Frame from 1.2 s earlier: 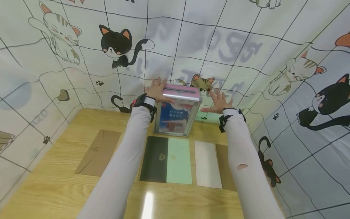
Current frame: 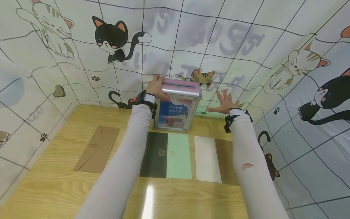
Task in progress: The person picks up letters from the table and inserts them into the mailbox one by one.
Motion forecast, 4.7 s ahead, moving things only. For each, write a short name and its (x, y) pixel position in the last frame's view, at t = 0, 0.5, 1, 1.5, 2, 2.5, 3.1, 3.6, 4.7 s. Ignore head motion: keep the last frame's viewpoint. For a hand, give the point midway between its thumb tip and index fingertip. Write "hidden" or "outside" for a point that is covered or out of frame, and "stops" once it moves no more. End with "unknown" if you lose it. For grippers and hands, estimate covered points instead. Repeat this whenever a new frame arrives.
right hand: (215, 100) (218, 103) (223, 105) (228, 108) (230, 109) (233, 112) (236, 115) (235, 119) (232, 127)

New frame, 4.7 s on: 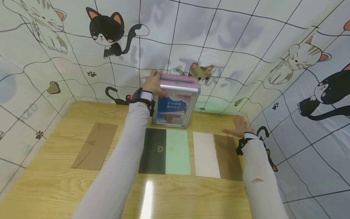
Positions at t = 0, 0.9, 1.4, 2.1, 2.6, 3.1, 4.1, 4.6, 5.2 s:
right hand: (232, 123) (229, 129) (228, 133) (225, 138) (224, 142) (224, 144) (224, 147) stops

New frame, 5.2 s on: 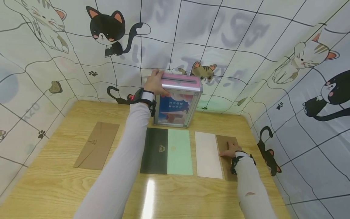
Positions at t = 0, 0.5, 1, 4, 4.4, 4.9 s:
brown paper envelope: (229, 158) (228, 157) (229, 156) (241, 142) (241, 138) (241, 135)
right hand: (227, 148) (227, 147) (228, 148) (247, 134) (248, 130) (248, 128)

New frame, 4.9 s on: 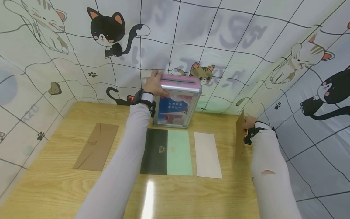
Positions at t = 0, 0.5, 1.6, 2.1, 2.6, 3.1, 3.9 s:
brown paper envelope: (240, 135) (242, 130) (244, 123) (247, 119) (250, 115) (254, 110) (257, 98)
right hand: (246, 128) (249, 123) (252, 117) unknown

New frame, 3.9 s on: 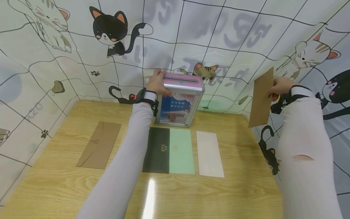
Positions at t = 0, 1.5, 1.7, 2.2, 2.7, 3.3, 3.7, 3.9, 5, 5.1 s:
brown paper envelope: (261, 99) (251, 98) (248, 96) (246, 89) (244, 79) (242, 65) (239, 58) (237, 55) (226, 45) (224, 45)
right hand: (270, 93) (261, 94) (260, 93) (257, 87) (253, 78) (252, 65) (249, 58) (247, 55) (235, 47) (233, 46)

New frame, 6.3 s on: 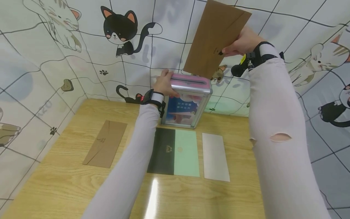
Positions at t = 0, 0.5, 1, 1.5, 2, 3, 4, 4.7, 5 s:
brown paper envelope: (215, 42) (208, 46) (206, 51) (203, 53) (199, 63) (192, 71) hidden hidden hidden
right hand: (223, 42) (217, 46) (216, 49) (214, 51) (210, 60) (204, 76) (219, 83) (220, 87) (221, 87)

